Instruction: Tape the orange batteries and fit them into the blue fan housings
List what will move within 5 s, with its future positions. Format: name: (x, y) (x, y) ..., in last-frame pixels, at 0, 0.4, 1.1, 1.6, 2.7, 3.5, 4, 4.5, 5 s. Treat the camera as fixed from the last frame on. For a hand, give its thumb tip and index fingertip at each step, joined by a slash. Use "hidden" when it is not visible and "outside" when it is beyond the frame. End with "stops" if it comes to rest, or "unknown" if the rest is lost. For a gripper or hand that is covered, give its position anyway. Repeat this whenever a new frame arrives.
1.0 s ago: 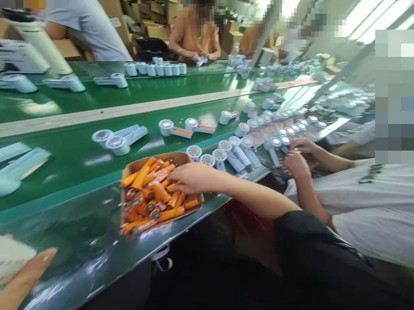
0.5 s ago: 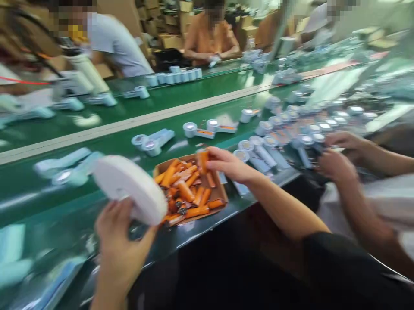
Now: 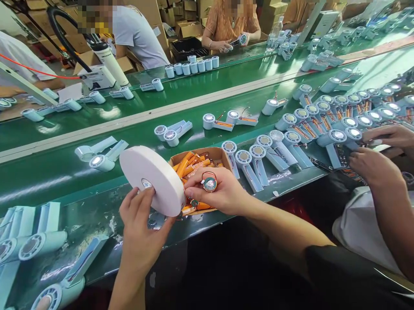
white tape roll: (152, 181) (153, 182) (150, 182) (156, 183) (169, 191) (200, 170) stops
orange battery: (209, 183) (208, 193) (207, 206) (210, 201) (217, 173) (253, 126) (232, 121) (218, 131) (220, 131)
light blue fan housing: (177, 133) (177, 133) (177, 133) (177, 133) (177, 133) (210, 114) (215, 131) (217, 129) (218, 128)
left hand: (168, 209)/(155, 186) (170, 208)/(157, 187) (173, 212)/(153, 187) (172, 211)/(156, 187) (162, 221)/(182, 201) (210, 125)/(206, 126) (206, 137)/(209, 139) (214, 125)/(211, 127) (220, 126)/(216, 123)
right hand: (184, 193)/(184, 196) (188, 194)/(191, 200) (194, 197)/(195, 202) (193, 197)/(194, 202) (209, 186)/(206, 175) (253, 120)/(255, 108) (227, 118)/(227, 112) (216, 135)/(216, 131) (223, 127)/(225, 132)

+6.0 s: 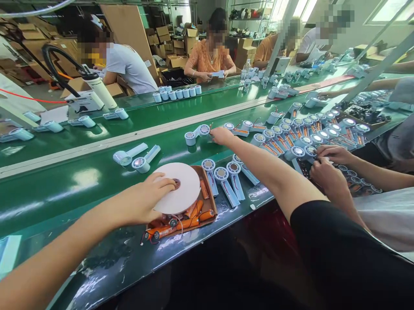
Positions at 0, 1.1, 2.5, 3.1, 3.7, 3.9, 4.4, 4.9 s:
white tape roll: (175, 187) (124, 206) (143, 206) (178, 231) (177, 202) stops
orange battery: hidden (174, 200) (183, 195) (284, 126) (278, 175) (283, 171) (230, 122) (217, 138)
light blue fan housing: (208, 131) (233, 126) stops
light blue fan housing: (193, 136) (193, 136) (193, 136) (193, 136) (222, 118) (223, 119) (213, 140) (212, 141)
left hand: (159, 211)/(176, 191) (138, 231)/(125, 210) (125, 237)/(150, 216) (179, 259)/(185, 229) (221, 137)/(214, 133) (222, 135)/(217, 130) (203, 150)/(205, 149) (212, 139)/(209, 139)
right hand: (215, 140)/(211, 139) (174, 203)/(171, 191) (190, 205)/(180, 185) (275, 128)/(277, 124) (275, 178)/(288, 172) (279, 173)/(297, 171) (226, 131)/(226, 123) (216, 143)/(211, 140)

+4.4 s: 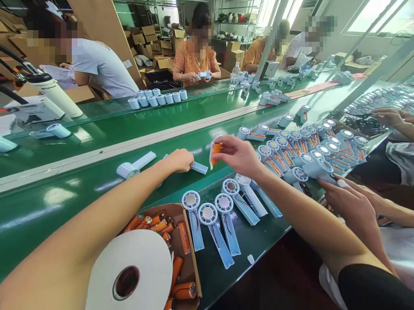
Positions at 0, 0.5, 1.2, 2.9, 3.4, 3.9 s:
orange battery: (215, 153) (201, 163) hidden (223, 152) stops
light blue fan housing: (196, 166) (193, 166) (197, 161) (217, 140) (217, 214) (217, 214)
light blue fan housing: (135, 165) (135, 165) (135, 165) (135, 165) (164, 156) (152, 157)
light blue fan housing: (148, 172) (148, 172) (148, 172) (148, 172) (148, 172) (188, 159)
left hand: (187, 173)/(190, 170) (197, 159)/(194, 158) (201, 154)/(197, 152) (210, 149)/(210, 150) (193, 152)/(188, 146) (153, 168)/(149, 163)
right hand: (211, 158)/(212, 146) (202, 165)/(196, 161) (197, 158)/(196, 157) (269, 116)/(272, 126) (252, 121)/(250, 120) (183, 171)/(173, 161)

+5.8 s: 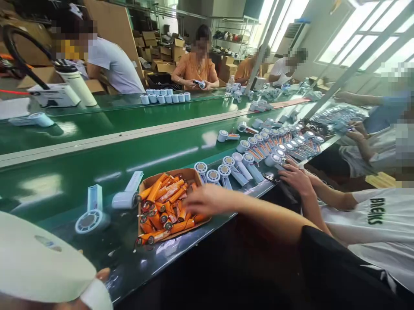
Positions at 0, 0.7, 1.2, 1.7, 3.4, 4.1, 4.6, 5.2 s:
white tape roll: hidden (119, 231) (146, 234) hidden (171, 218) (171, 218) (171, 218) (165, 220)
orange battery: hidden (190, 187) (198, 200) (201, 195) (188, 149) (172, 159) (182, 156) (198, 150)
light blue fan housing: (128, 192) (128, 192) (128, 192) (128, 192) hidden (168, 160) (170, 158) (192, 149)
right hand: (191, 200)/(185, 195) (187, 193)/(183, 182) (191, 220)/(182, 196) (194, 201)/(189, 198) (183, 149)/(188, 141) (170, 165)/(169, 159) (177, 165)/(174, 162) (185, 171)/(182, 174)

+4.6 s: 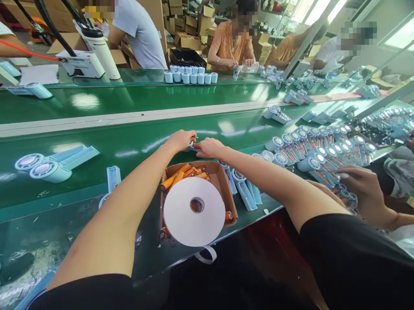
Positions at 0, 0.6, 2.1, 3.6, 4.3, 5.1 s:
orange battery: (217, 146) (263, 143) stops
orange battery: hidden hidden (251, 208) hidden (193, 142) (219, 145)
light blue fan housing: (193, 146) (250, 140) stops
light blue fan housing: (63, 165) (63, 165) (63, 165) (183, 148) (188, 145) (201, 139)
left hand: (192, 141)/(194, 142) (160, 247)/(190, 216) unknown
right hand: (198, 154)/(195, 150) (212, 164)/(207, 166) (229, 204)/(222, 186) unknown

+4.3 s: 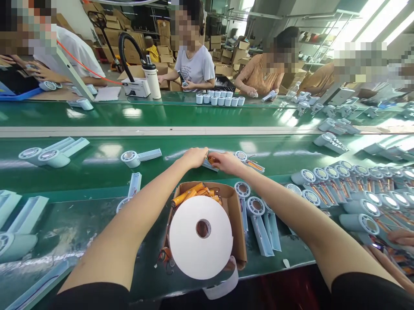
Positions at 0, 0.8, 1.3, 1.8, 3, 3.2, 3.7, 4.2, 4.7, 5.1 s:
white tape roll: (201, 236) (201, 236) (158, 235) (129, 246) (164, 248) (163, 247) (173, 249) (189, 241) (189, 250) (189, 250)
orange battery: (212, 160) (237, 172) stops
orange battery: hidden hidden hidden hidden (227, 245) (221, 250) (238, 237) (298, 211) (248, 171) (199, 161)
light blue fan housing: (207, 163) (222, 161) (242, 162) stops
light blue fan housing: (139, 158) (139, 158) (139, 158) (139, 158) (139, 158) (139, 158) (139, 158) (139, 158) (191, 163) (193, 162)
left hand: (208, 162)/(204, 157) (211, 180)/(211, 166) (164, 268)/(161, 238) (135, 293)/(117, 259) (149, 282)/(169, 262) (148, 280)/(171, 259) (198, 281)/(186, 258) (194, 208)/(192, 199) (192, 168)/(188, 165) (196, 156)/(191, 156)
right hand: (213, 164)/(207, 158) (230, 177)/(227, 181) outside (211, 238)/(200, 241) (220, 269)/(212, 229) (212, 274)/(208, 236) (227, 249)/(226, 222) (293, 214)/(302, 188) (240, 174)/(247, 161) (196, 164)/(194, 158)

